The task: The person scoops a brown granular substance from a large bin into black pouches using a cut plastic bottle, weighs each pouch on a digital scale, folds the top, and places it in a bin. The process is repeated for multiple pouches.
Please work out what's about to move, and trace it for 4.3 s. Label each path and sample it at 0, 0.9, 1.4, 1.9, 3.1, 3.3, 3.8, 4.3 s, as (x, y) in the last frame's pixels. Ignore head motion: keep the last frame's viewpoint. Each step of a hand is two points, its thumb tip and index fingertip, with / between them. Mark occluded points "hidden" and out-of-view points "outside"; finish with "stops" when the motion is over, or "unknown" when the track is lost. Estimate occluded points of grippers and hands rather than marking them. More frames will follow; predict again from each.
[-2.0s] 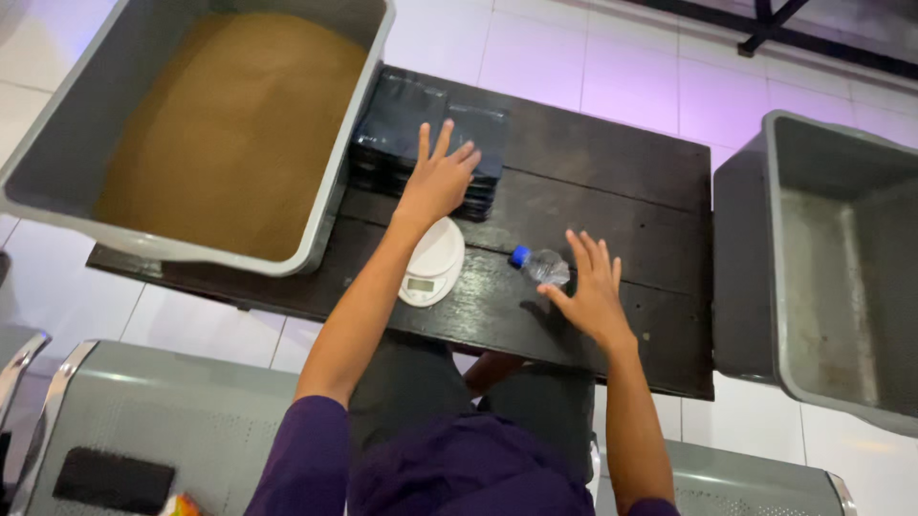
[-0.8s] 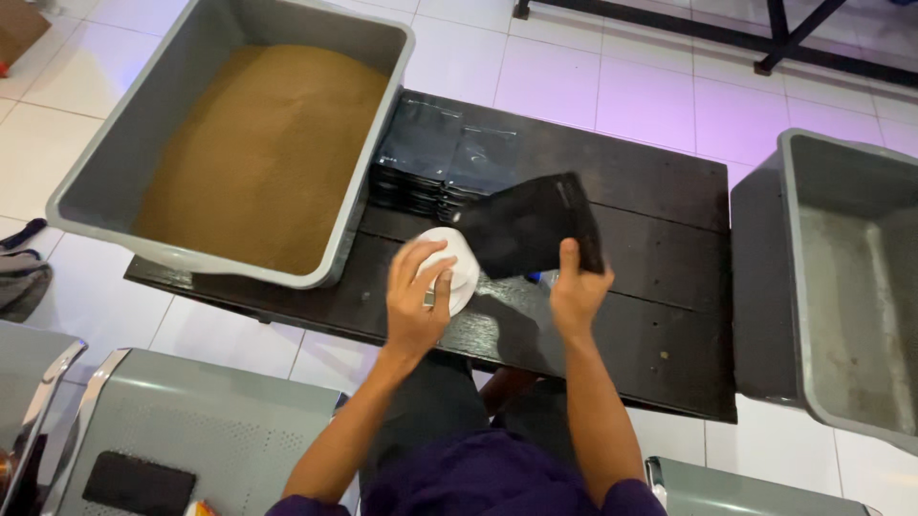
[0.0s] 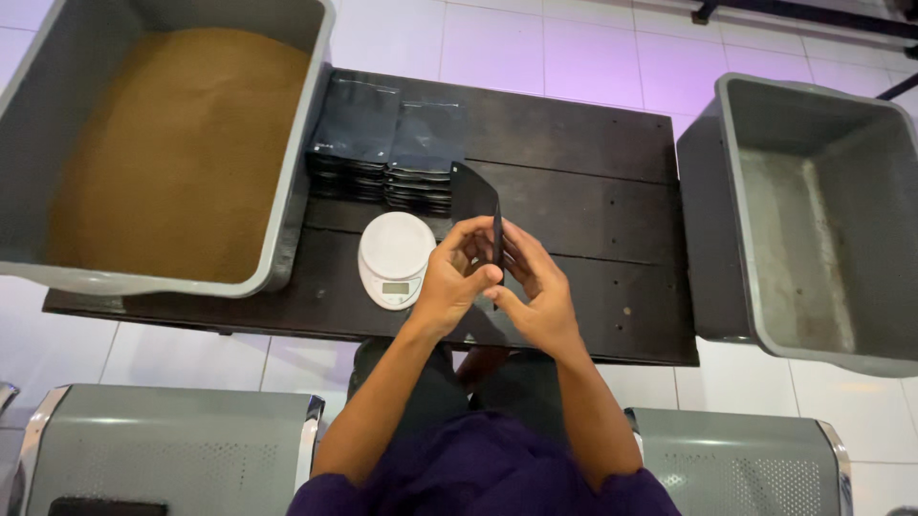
black stand-up pouch: (480, 218) (476, 210) (473, 213) (482, 209) (512, 160) (512, 181) (544, 209) (531, 199)
left hand: (502, 271)/(490, 219) (509, 246)/(504, 219) (508, 245)/(500, 218) (515, 239)/(512, 240) (561, 240)/(566, 226) (562, 236)/(566, 224) (582, 271)/(584, 267) (496, 183)/(480, 144)
right hand: (485, 287)/(507, 225) (524, 245)/(520, 238) (522, 241)/(524, 237) (534, 235)/(528, 232) (565, 265)/(552, 243) (571, 261)/(554, 234) (601, 270)/(578, 240) (589, 274)/(574, 236)

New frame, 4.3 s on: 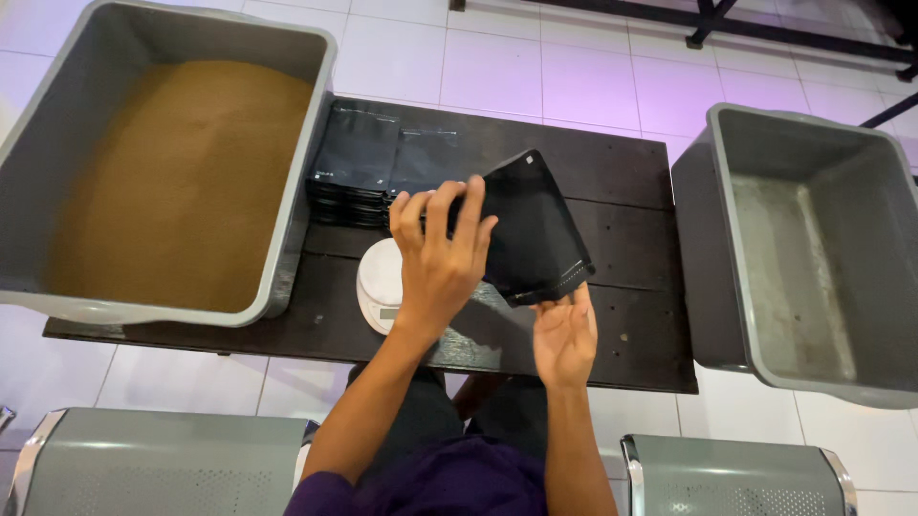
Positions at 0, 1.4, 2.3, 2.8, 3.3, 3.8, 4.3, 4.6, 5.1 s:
black stand-up pouch: (528, 229) (529, 258) (515, 255) (507, 278) (377, 257) outside (42, 197) (75, 198) (103, 205)
cut plastic bottle scoop with blue cap: (502, 283) (502, 283) hidden hidden (505, 273) (406, 141) (185, 188) (228, 134) (211, 186)
left hand: (492, 217)/(476, 179) (461, 261)/(450, 254) (439, 253)/(446, 250) (516, 334)/(519, 221) (347, 284)/(356, 174) (56, 186)/outside (134, 206)/outside (150, 201)/(48, 157) (181, 216)/(89, 154)
right hand: (586, 302)/(571, 263) (578, 303)/(574, 294) (576, 298)/(565, 271) (568, 307)/(564, 284) (498, 288)/(486, 264) (435, 106)/(438, 114) (228, 191)/(219, 159) (269, 125)/(251, 112) (248, 186)/(247, 180)

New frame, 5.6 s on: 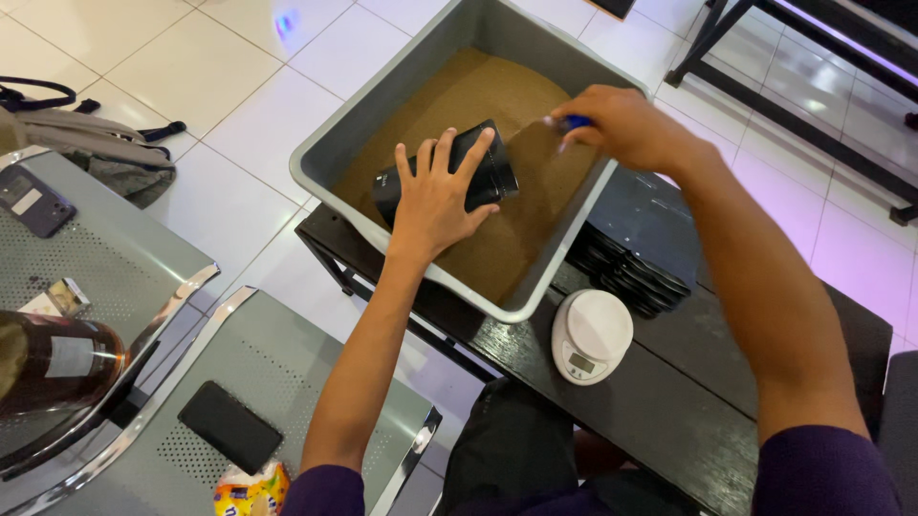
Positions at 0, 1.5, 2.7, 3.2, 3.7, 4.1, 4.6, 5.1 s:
cut plastic bottle scoop with blue cap: (548, 135) (540, 136) (578, 138) (545, 122) (502, 214) (553, 165) (543, 122) (555, 178)
left hand: (495, 210)/(489, 134) (496, 208)/(489, 136) (494, 198)/(485, 128) (499, 199)/(488, 132) (493, 190)/(478, 122) (494, 192)/(481, 123) (498, 194)/(483, 127) (492, 190)/(474, 119)
right hand: (561, 135)/(551, 119) (559, 137)/(544, 123) (602, 136)/(600, 120) (570, 121)/(553, 95) (497, 228)/(504, 215) (562, 175)/(564, 161) (574, 123)/(560, 99) (578, 168)/(575, 165)

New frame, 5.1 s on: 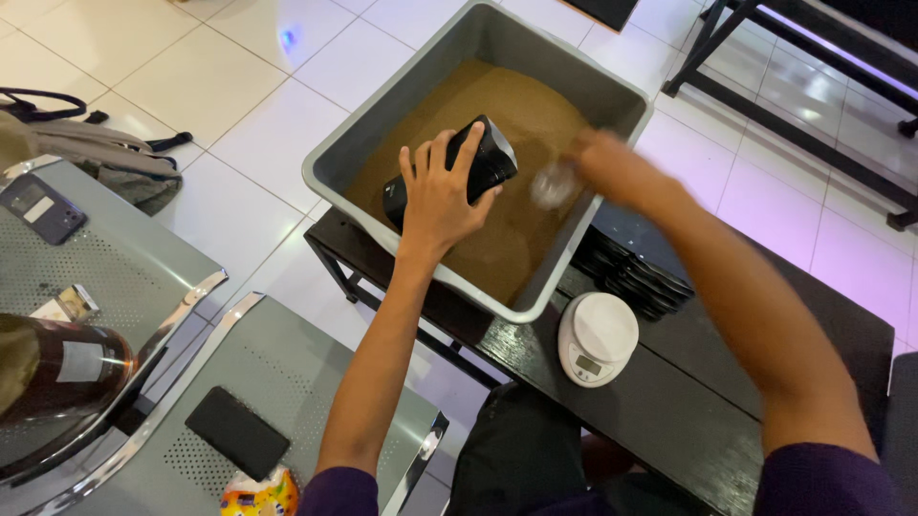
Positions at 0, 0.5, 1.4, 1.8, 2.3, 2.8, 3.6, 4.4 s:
cut plastic bottle scoop with blue cap: (555, 182) (536, 194) (544, 117) (505, 230) (573, 141) (533, 140) (533, 198) (544, 125)
right hand: (577, 172)/(575, 169) (551, 193)/(543, 181) (569, 120)/(557, 96) (498, 249)/(499, 232) (595, 145)/(587, 133) (556, 145)/(545, 119) (544, 199)/(542, 191) (566, 145)/(558, 111)

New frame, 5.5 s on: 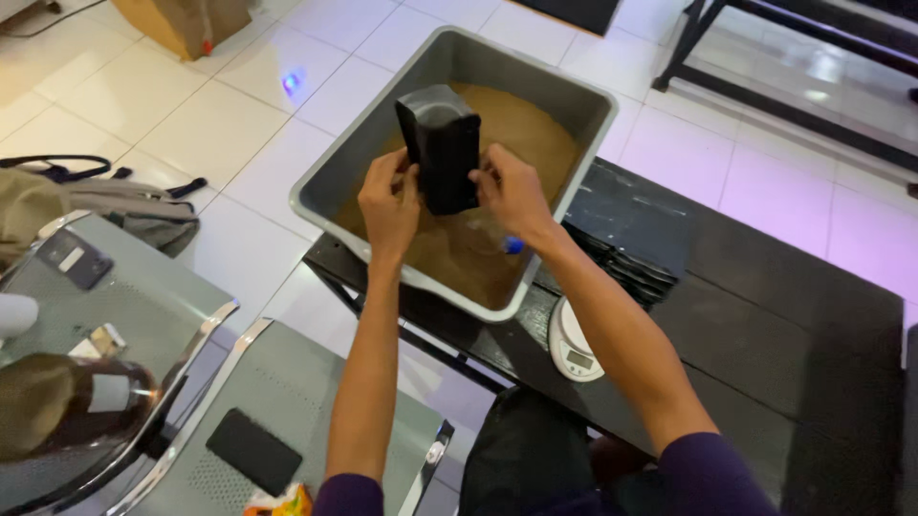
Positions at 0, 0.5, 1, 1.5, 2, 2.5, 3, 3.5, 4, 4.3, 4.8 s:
black stand-up pouch: (440, 149) (468, 158) (737, 214) (753, 377) (737, 372) (740, 371) (742, 369) (732, 362) (741, 361) stops
left hand: (411, 164)/(408, 149) (432, 158)/(436, 158) (693, 215)/(700, 215) (725, 347)/(732, 347) (695, 362)/(704, 362) (694, 358)/(698, 359) (695, 358)/(705, 356) (684, 356)/(696, 354) (546, 325)/(546, 315) (528, 319)/(530, 311) (545, 335)/(547, 326)
right hand: (471, 173)/(480, 174) (497, 180)/(507, 173) (737, 235)/(752, 235) (763, 389)/(771, 387) (732, 389)/(740, 386) (738, 387)/(741, 387) (739, 384)/(747, 387) (729, 380)/(731, 378) (596, 424)/(601, 388) (583, 405)/(584, 370) (676, 415)/(686, 405)

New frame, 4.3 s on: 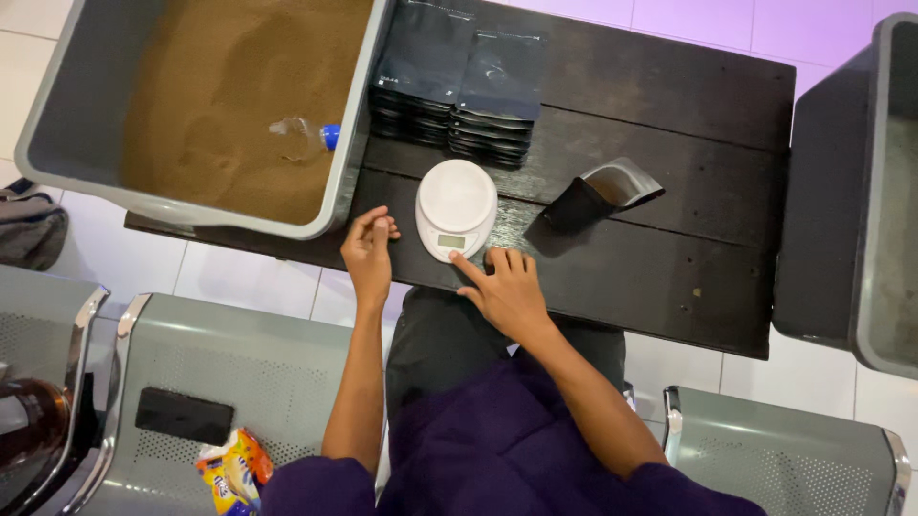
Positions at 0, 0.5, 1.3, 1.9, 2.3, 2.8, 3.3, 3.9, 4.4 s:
black stand-up pouch: (597, 196) (597, 196) (594, 202) (593, 206) (590, 196) (461, 169) stops
left hand: (381, 220)/(384, 209) (395, 233)/(397, 223) (548, 211)/(552, 199) (548, 212)/(552, 202) (544, 204)/(548, 199) (422, 187)/(423, 181) (382, 190)/(382, 177) (383, 190)/(384, 181) (394, 190)/(387, 170)
right hand: (458, 289)/(451, 254) (555, 269)/(563, 256) (604, 223)/(611, 215) (604, 223)/(608, 221) (601, 221)/(603, 219) (487, 190)/(490, 189) (546, 189)/(542, 186) (543, 191)/(540, 189) (518, 197)/(520, 178)

